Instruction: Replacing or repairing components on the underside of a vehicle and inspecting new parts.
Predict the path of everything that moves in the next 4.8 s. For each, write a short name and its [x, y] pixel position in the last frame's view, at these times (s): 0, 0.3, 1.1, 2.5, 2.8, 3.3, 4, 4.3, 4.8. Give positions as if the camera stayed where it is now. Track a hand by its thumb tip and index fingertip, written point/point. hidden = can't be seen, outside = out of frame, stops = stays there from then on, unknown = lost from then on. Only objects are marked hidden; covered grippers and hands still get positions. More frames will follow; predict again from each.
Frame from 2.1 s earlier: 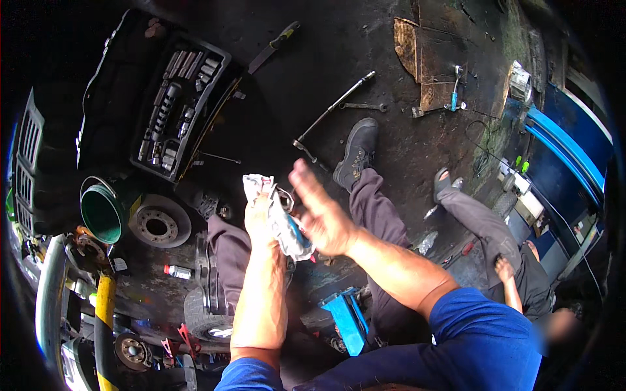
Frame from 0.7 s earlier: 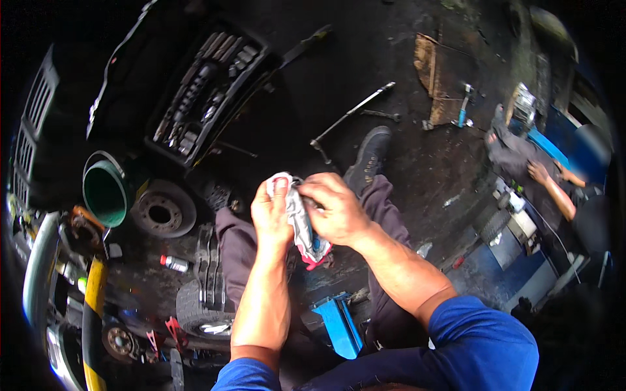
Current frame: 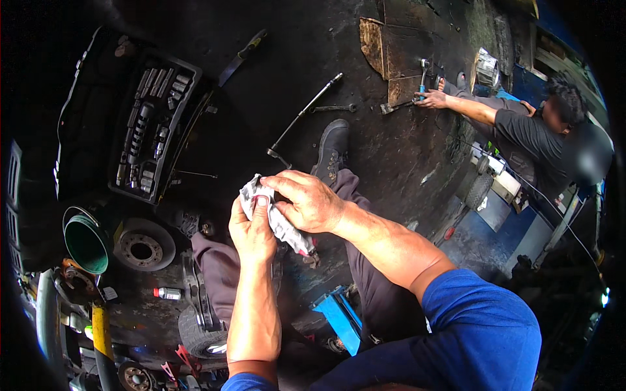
red, white and blue rag: [281, 221] [280, 212] [262, 210] [205, 236] [205, 229] [252, 229] [191, 221] [175, 228] [89, 175]
slim steel wrench: [197, 174] [197, 174] [197, 174] [197, 174] [211, 171] [199, 205] [204, 141] hidden hidden
left hand: [260, 197]/[256, 187] [260, 196]/[257, 189] [252, 200]/[250, 188] [187, 235]/[189, 221] [182, 229]/[183, 215] [228, 205]/[239, 206] [151, 221]/[161, 212] [148, 223]/[147, 217] [69, 157]/[62, 137]
right hand: [279, 203]/[265, 180] [274, 183]/[269, 171] [266, 195]/[249, 179] [217, 178]/[218, 172] [233, 188]/[236, 186] [259, 243]/[257, 243] [208, 174]/[212, 183] [190, 152]/[198, 145] [198, 83]/[205, 63]

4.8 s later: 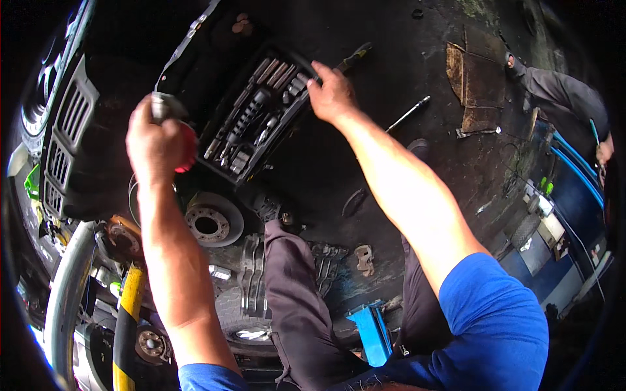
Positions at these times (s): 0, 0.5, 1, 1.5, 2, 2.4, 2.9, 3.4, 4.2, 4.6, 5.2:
red, white and blue rag: [183, 140] [277, 181] [306, 170] [371, 205] [394, 225] [351, 188] [369, 204] [371, 191] [346, 193] [344, 188] [349, 190]
flat blade tool with gray and yellow handle: [354, 57] [348, 63] [362, 102] [397, 123] [403, 165] [386, 178] [390, 230] [389, 231] [378, 240] [382, 232] [380, 228]
left hand: [164, 117]/[156, 95] [256, 181]/[264, 154] [266, 144]/[292, 143] [376, 179]/[374, 186] [375, 178]/[400, 200] [329, 162]/[321, 144] [352, 163]/[354, 154] [383, 201]/[346, 170] [331, 186]/[347, 181] [353, 189]/[324, 175] [345, 191]/[335, 175]
right hand: [309, 80]/[315, 62] [345, 52]/[368, 60] [367, 89]/[366, 82] [397, 108]/[398, 106] [408, 155]/[382, 136] [375, 168]/[371, 156] [377, 171]/[363, 151] [369, 150]/[354, 169] [340, 187]/[338, 180] [360, 167]/[334, 167] [358, 144]/[343, 167]

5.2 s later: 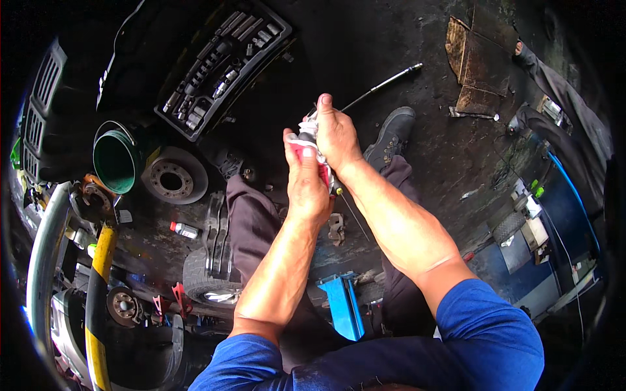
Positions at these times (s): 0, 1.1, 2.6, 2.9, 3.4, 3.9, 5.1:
red, white and blue rag: [309, 147] [300, 138] [238, 80] [282, 163] [290, 172] [243, 74] [322, 199]
flat blade tool with gray and yellow handle: [338, 192] [324, 184] [383, 115] [356, 65] hidden hidden hidden
black tray of sockets: [223, 70] [223, 70] [237, 78] [271, 157] [281, 167] [236, 78] hidden
left hand: [302, 146]/[296, 129] [303, 140]/[288, 128] [229, 88]/[231, 71] [270, 169]/[275, 149] [281, 179]/[282, 160] [230, 86]/[233, 67] [303, 208]/[309, 184]
right hand: [323, 95]/[307, 121] [332, 189]/[315, 163] [383, 136]/[385, 117] [378, 84]/[374, 61] [257, 78]/[232, 70] [295, 45]/[296, 16] [358, 150]/[363, 125]

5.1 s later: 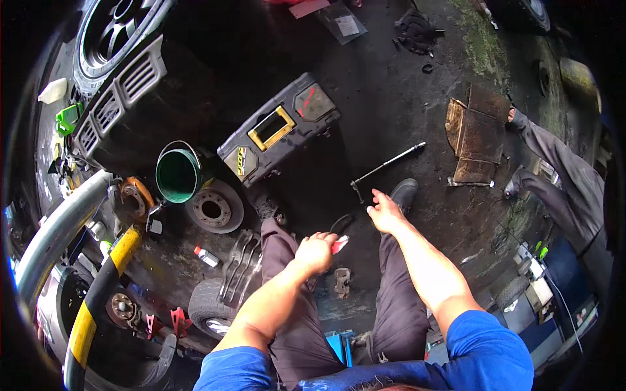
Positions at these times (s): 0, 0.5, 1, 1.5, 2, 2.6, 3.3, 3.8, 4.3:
red, white and blue rag: [338, 243] [376, 273] [433, 250] [484, 261] [557, 207] [575, 204] [585, 251] [578, 277] [571, 297]
left hand: [323, 248]/[330, 231] [387, 270]/[382, 232] [414, 245]/[425, 215] [496, 252]/[491, 238] [554, 204]/[549, 212] [570, 218]/[561, 223] [560, 250]/[553, 250] [565, 269]/[570, 265] [587, 299]/[571, 311]
right hand: [370, 208]/[376, 190] [353, 262]/[348, 253] [416, 301]/[406, 261] [513, 271]/[499, 250] [552, 240]/[553, 240] [575, 222]/[569, 216] [592, 280]/[593, 267] [587, 300]/[587, 268] [563, 290]/[563, 283]

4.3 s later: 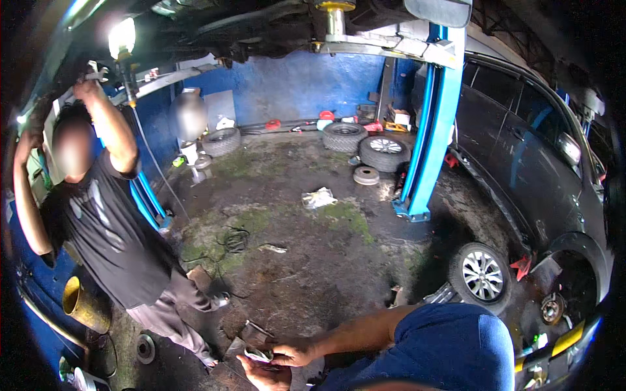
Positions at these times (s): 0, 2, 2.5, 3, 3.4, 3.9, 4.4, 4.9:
red, white and blue rag: [258, 356] [314, 291] [313, 296] [329, 344] [343, 375] outside outside outside
silver ring spanner: hidden hidden [336, 219] [316, 327] [317, 383] outside stops
left hand: [236, 356]/[253, 341] [289, 293]/[298, 283] [302, 298]/[305, 292] [321, 349]/[316, 341] [329, 384]/[329, 374] outside outside outside

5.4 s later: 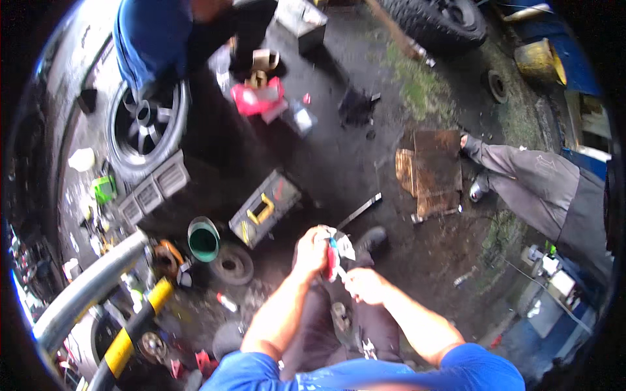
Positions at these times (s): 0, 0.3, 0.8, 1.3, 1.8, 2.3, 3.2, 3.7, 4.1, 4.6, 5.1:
red, white and blue rag: [335, 254] [317, 268] [246, 237] [248, 213] [215, 203] [264, 210] [267, 207] [214, 211] [269, 232] [379, 276] [439, 279]
black and yellow toolbox: [266, 208] [266, 208] [268, 203] [265, 200] [258, 194] [254, 195] [254, 195] [248, 197] [268, 200] [294, 195] hidden
silver ring spanner: [342, 274] [348, 270] [356, 249] [345, 235] [336, 233] [342, 217] hidden hidden hidden hidden hidden
left hand: [323, 240]/[321, 230] [318, 257]/[317, 246] [280, 229]/[266, 210] [251, 221]/[246, 205] [237, 191]/[233, 182] [261, 216]/[259, 212] [264, 213]/[261, 209] [217, 195]/[214, 179] [265, 234]/[258, 221] [344, 242]/[349, 251] [438, 314]/[442, 321]
right hand: [346, 285]/[343, 283] [368, 273]/[369, 274] [367, 261]/[368, 262] [356, 247]/[356, 246] [348, 243]/[348, 242] [354, 229]/[354, 226] [348, 238]/[351, 225] [351, 258]/[356, 247] [378, 274]/[383, 262] [391, 264]/[380, 264] [421, 304]/[439, 281]

